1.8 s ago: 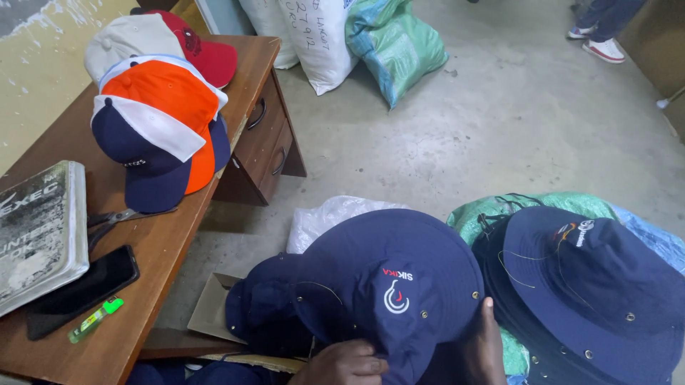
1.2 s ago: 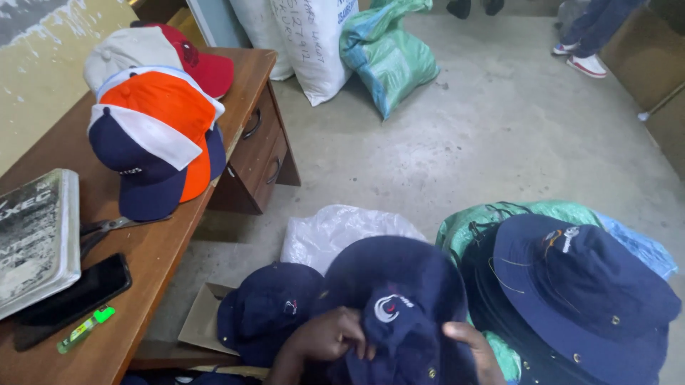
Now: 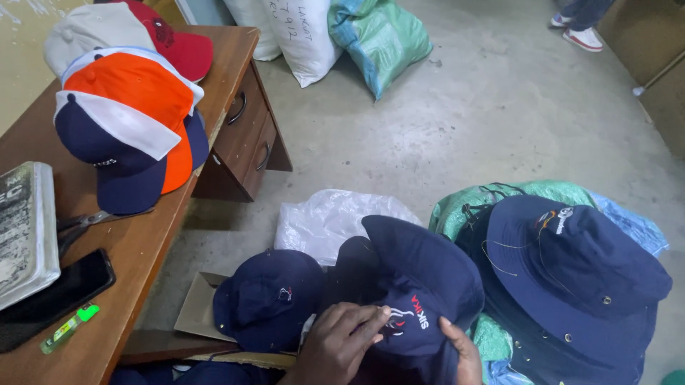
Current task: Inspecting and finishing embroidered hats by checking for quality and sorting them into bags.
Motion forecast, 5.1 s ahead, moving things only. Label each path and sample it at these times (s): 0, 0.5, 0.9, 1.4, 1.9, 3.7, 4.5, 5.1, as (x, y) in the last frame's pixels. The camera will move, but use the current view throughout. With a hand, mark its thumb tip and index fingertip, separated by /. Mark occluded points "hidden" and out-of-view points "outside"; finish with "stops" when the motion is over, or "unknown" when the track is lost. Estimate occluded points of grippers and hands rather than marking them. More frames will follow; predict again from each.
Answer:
navy bucket hat with SIKIKA logo: (420, 299) (420, 300) (422, 302) (420, 304) (422, 303) (450, 319) (422, 341) (420, 314)
small purple-handled thread snips: (379, 325) (382, 324) (383, 326) hidden hidden hidden hidden (402, 345)
left hand: (376, 328)/(386, 309) (365, 330)/(388, 314) (362, 332)/(387, 314) (370, 327)/(390, 317) (372, 323)/(390, 315) (385, 368)/(401, 358) (400, 324)/(382, 315) (412, 354)/(418, 329)
right hand: (439, 321)/(406, 314) (443, 321)/(408, 314) (442, 325)/(407, 318) (440, 331)/(405, 320) (441, 330)/(400, 322) (520, 350)/(525, 324) (398, 337)/(399, 324) (452, 334)/(433, 312)

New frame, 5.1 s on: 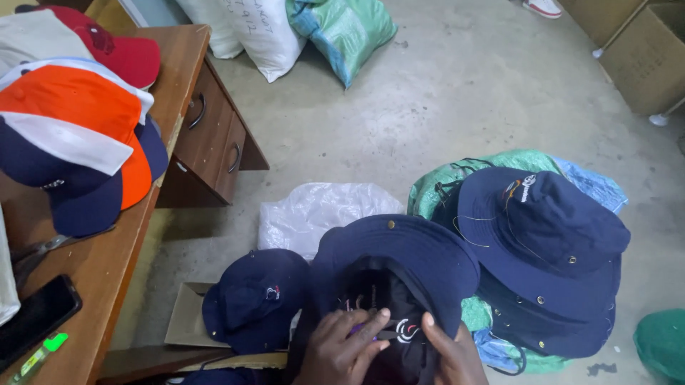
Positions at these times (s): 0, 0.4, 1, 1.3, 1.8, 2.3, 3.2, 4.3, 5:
navy bucket hat with SIKIKA logo: (391, 299) (386, 304) (384, 307) (385, 307) (385, 308) (384, 307) (383, 308) stops
left hand: (386, 339)/(388, 315) (384, 347)/(384, 320) (382, 347)/(382, 322) (380, 347)/(383, 322) (379, 347)/(383, 323) (379, 346)/(382, 321) (383, 346)/(381, 322) stops
right hand: (423, 315)/(405, 295) (416, 323)/(397, 302) (416, 324)/(402, 301) (415, 326)/(398, 305) (416, 327)/(404, 301) (418, 325)/(404, 299) (417, 328)/(406, 304) stops

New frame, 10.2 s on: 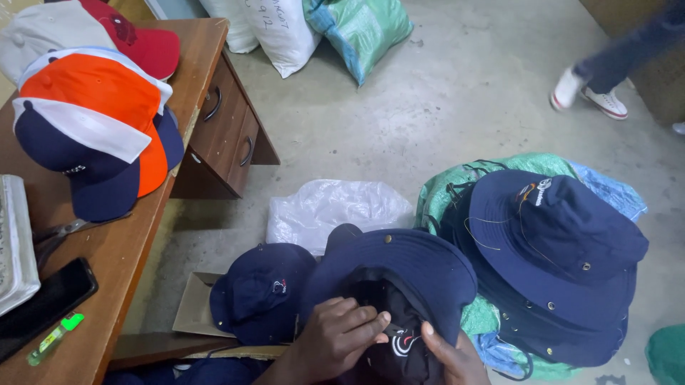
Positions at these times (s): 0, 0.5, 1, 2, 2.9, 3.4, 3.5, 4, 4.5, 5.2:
small purple-handled thread snips: (392, 330) (394, 333) (394, 334) (385, 336) (383, 338) (376, 340) (376, 341) (381, 338) (381, 339) hidden
left hand: (388, 333)/(388, 318) (391, 338)/(392, 323) (391, 338)/(389, 324) (385, 344)/(385, 323) (389, 350)/(387, 324) (384, 354)/(388, 328) (385, 353)/(389, 328) (383, 349)/(389, 328) (388, 349)/(389, 323) (385, 344)/(384, 327)
right hand: (425, 322)/(405, 298) (428, 322)/(410, 300) (427, 322)/(409, 300) (433, 318)/(413, 298) (427, 321)/(404, 306) (434, 319)/(412, 308) (434, 321)/(414, 307) (435, 320)/(416, 307) (432, 321)/(411, 306) (427, 325)/(402, 300)

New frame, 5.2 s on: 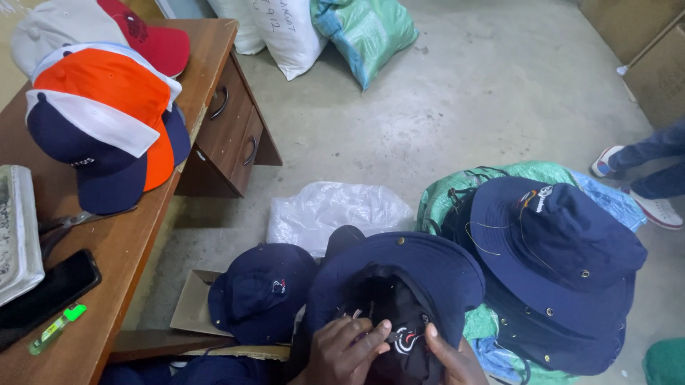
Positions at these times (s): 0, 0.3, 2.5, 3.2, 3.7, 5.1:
navy bucket hat with SIKIKA logo: (393, 308) (390, 308) (370, 310) (362, 316) (382, 290) (382, 303)
right hand: (430, 323)/(405, 299) (429, 325)/(403, 300) (426, 308)/(434, 279) (393, 316)/(407, 293) (420, 306)/(417, 287) (423, 315)/(412, 299)

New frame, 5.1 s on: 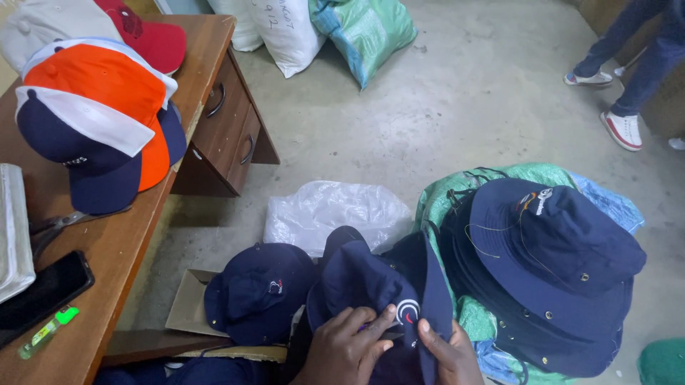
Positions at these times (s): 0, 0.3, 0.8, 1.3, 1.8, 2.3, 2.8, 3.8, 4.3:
left hand: (389, 340)/(395, 307) (387, 341)/(395, 309) (390, 340)/(393, 310) (388, 341)/(396, 312) (396, 349)/(396, 322) (393, 342)/(392, 321) (387, 329)/(384, 313) (389, 329)/(394, 316) (362, 333)/(365, 292)
right hand: (422, 320)/(411, 304) (422, 321)/(413, 302) (422, 321)/(416, 301) (423, 322)/(418, 302) (421, 324)/(415, 307) (423, 327)/(419, 306) (416, 335)/(416, 308) (419, 325)/(416, 305) (419, 314)/(415, 305)

